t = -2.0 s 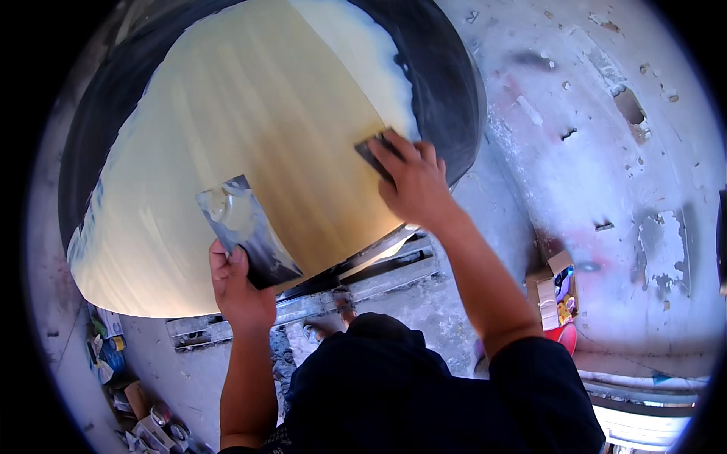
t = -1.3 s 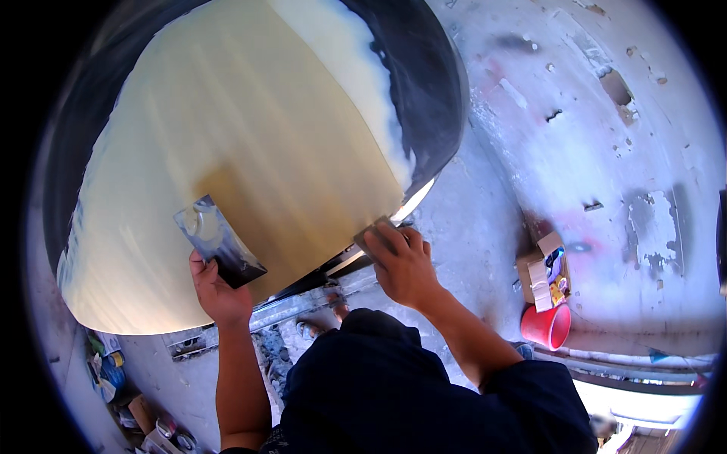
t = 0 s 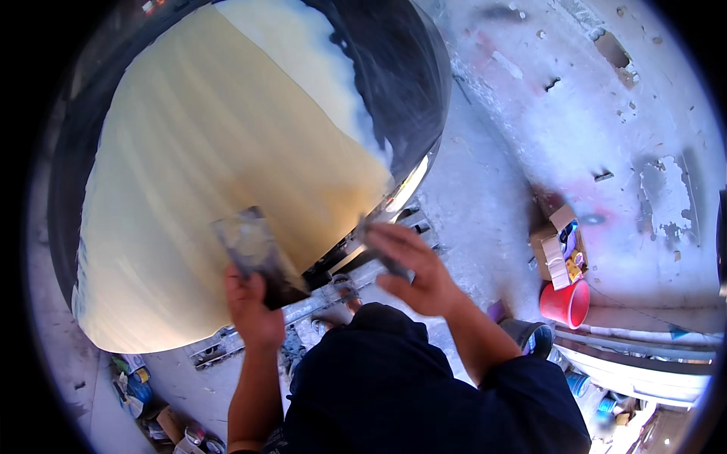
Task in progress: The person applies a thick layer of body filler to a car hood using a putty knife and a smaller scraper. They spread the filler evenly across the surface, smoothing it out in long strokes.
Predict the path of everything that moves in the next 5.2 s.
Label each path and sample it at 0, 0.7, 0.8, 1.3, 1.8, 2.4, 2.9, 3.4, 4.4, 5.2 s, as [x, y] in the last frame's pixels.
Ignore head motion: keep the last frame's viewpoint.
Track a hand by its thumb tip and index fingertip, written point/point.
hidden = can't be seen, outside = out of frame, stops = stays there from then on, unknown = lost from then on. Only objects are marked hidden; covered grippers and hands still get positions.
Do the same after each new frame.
large shiny metal putty knife: [259, 257] [270, 244] [250, 234] [233, 231] [237, 234] [242, 230] [239, 234] [238, 233] [239, 233] [264, 247]
small dark scraper: [383, 246] [372, 244] [411, 209] [404, 196] [397, 168] [367, 127] [404, 160] [379, 112] [404, 171] [355, 105]
left hand: [253, 276]/[242, 253] [272, 269]/[256, 249] [253, 260]/[239, 242] [235, 249]/[222, 239] [238, 248]/[226, 237] [243, 247]/[231, 236] [241, 250]/[230, 239] [241, 249]/[229, 238] [241, 250]/[230, 239] [267, 263]/[256, 251]
right hand: [382, 281]/[369, 238] [386, 281]/[371, 252] [412, 241]/[402, 212] [415, 221]/[393, 200] [403, 191]/[383, 169] [383, 144]/[357, 128] [417, 181]/[394, 164] [393, 132]/[371, 113] [416, 191]/[394, 170] [368, 122]/[347, 102]

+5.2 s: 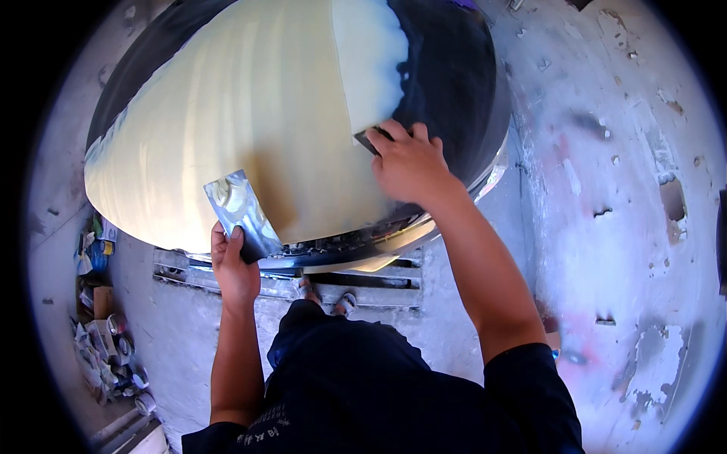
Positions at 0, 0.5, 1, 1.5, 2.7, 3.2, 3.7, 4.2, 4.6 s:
large shiny metal putty knife: [242, 216] [243, 219] [248, 217] [261, 233] [255, 223] [252, 221] [257, 224] [255, 228] [256, 235]
small dark scraper: [381, 141] [378, 169] [398, 226] [380, 126] [419, 157] [383, 128] [378, 151] [390, 171] [363, 165]
left hand: [236, 229]/[234, 216] [238, 234]/[235, 219] [241, 233]/[240, 217] [254, 251]/[251, 231] [248, 240]/[246, 222] [246, 240]/[241, 221] [253, 244]/[245, 225] [254, 247]/[246, 232] [254, 253]/[246, 238]
right hand: [382, 161]/[377, 134] [384, 192]/[372, 165] [403, 253]/[387, 224] [387, 142]/[376, 120] [424, 188]/[407, 161] [401, 145]/[379, 131] [395, 171]/[372, 155] [406, 192]/[387, 173] [374, 186]/[356, 166]

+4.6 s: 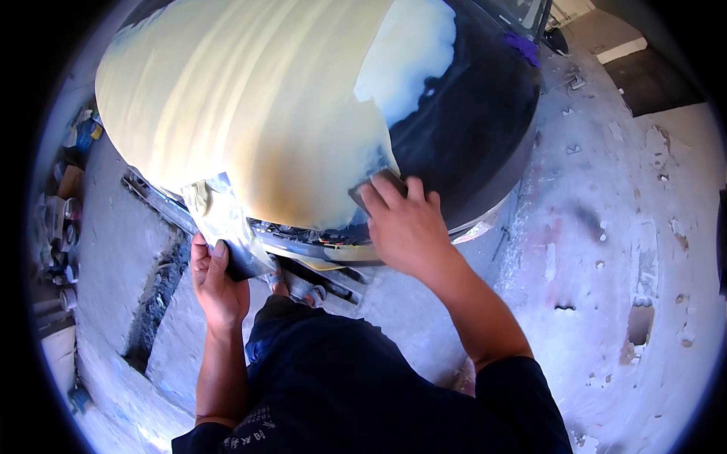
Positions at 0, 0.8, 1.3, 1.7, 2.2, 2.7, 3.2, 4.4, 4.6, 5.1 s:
large shiny metal putty knife: [227, 225] [228, 226] [228, 225] [230, 230] [227, 223] [229, 225] [204, 237] [317, 229] [379, 211] [457, 194]
small dark scraper: [379, 194] [382, 183] [379, 234] [364, 217] [402, 187] [381, 242] [364, 186] [439, 235] [431, 252] [464, 256]
left hand: [219, 245]/[215, 223] [218, 246]/[217, 222] [220, 245]/[218, 221] [220, 248]/[217, 226] [215, 241]/[217, 218] [215, 244]/[216, 223] [199, 256]/[195, 235] [304, 252]/[303, 229] [368, 234]/[362, 208] [452, 239]/[443, 189]
right hand: [381, 222]/[371, 192] [379, 201]/[381, 173] [373, 258]/[373, 226] [354, 242]/[359, 207] [393, 211]/[399, 176] [373, 266]/[375, 232] [355, 207]/[359, 174] [444, 271]/[439, 227] [434, 292]/[429, 254] [474, 262]/[466, 247]

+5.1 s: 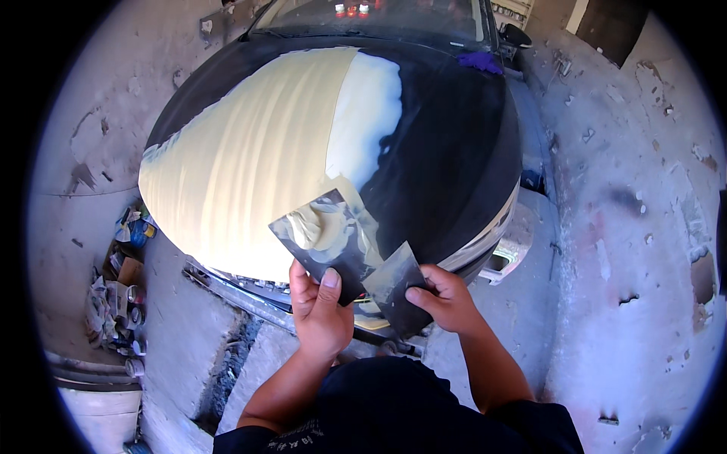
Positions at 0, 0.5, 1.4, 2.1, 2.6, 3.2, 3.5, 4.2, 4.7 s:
large shiny metal putty knife: [327, 243] [374, 277] [314, 222] [236, 193] [228, 223] [233, 232] [230, 229] [231, 217] [230, 208]
small dark scraper: [400, 289] [423, 263] [367, 189] [394, 83] [374, 47] [376, 47] [378, 49] [376, 64] [363, 81]
left hand: [331, 276]/[316, 243] [371, 299]/[386, 268] [308, 243]/[304, 209] [228, 204]/[226, 189] [218, 230]/[215, 219] [223, 240]/[215, 230] [222, 237]/[216, 226] [223, 228]/[218, 217] [222, 220]/[218, 208]
right hand: [409, 293]/[404, 281] [435, 267]/[435, 237] [379, 226]/[358, 189] [402, 99]/[403, 83] [371, 51]/[379, 47] [367, 48]/[377, 46] [368, 50]/[377, 50] [368, 66]/[373, 65] [362, 84]/[364, 82]

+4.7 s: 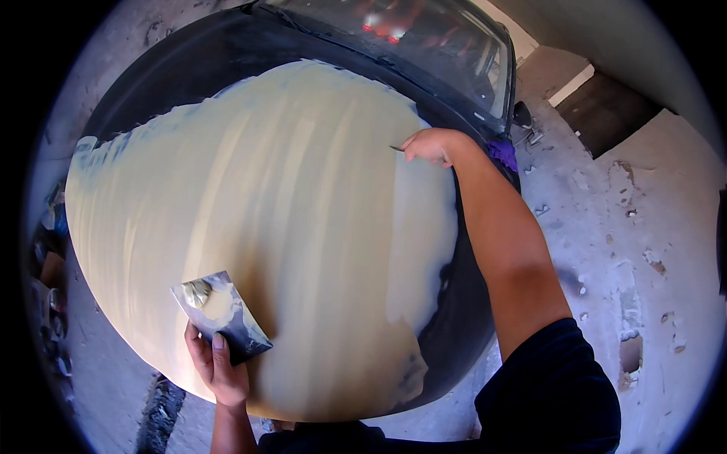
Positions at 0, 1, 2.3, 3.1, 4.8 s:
large shiny metal putty knife: [222, 317] [226, 303] [246, 316] [209, 304] [233, 284]
small dark scraper: [407, 151] [395, 241] [397, 368] [455, 151] hidden
left hand: [214, 339]/[198, 309] [216, 325]/[206, 296] [236, 331]/[227, 301] [202, 326]/[185, 298] [222, 302]/[206, 273]
right hand: [409, 159]/[402, 149] [406, 262]/[395, 240] [396, 398]/[390, 363] [449, 162]/[450, 144] unknown

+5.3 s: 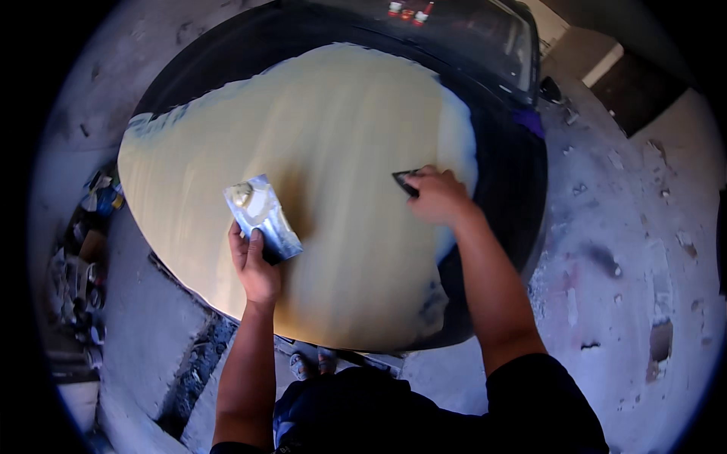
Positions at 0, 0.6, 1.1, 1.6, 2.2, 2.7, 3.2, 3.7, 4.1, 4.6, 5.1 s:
large shiny metal putty knife: [262, 218] [281, 227] [316, 249] [373, 234] [289, 227] [283, 244] [287, 247] [293, 237] [300, 230] [303, 225] [303, 221]
small dark scraper: [411, 183] [417, 277] [376, 291] [397, 249] [490, 120] [453, 77] [453, 79] [453, 98] [446, 121] [435, 164] [435, 223]
left hand: [254, 232]/[245, 213] [269, 241]/[263, 216] [309, 279]/[302, 240] [363, 271]/[360, 226] [284, 246]/[270, 224] [280, 265]/[260, 242] [283, 265]/[264, 243] [287, 256]/[272, 234] [290, 249]/[279, 226] [290, 243]/[282, 222] [292, 238]/[283, 217]
right hand: [415, 199]/[409, 181] [414, 312]/[411, 272] [392, 327]/[374, 294] [416, 291]/[402, 252] [495, 134]/[489, 118] [447, 79]/[452, 76] [441, 79]/[446, 77] [445, 100]/[448, 101] [446, 127]/[445, 123] [440, 178]/[439, 173] [442, 239]/[436, 217]

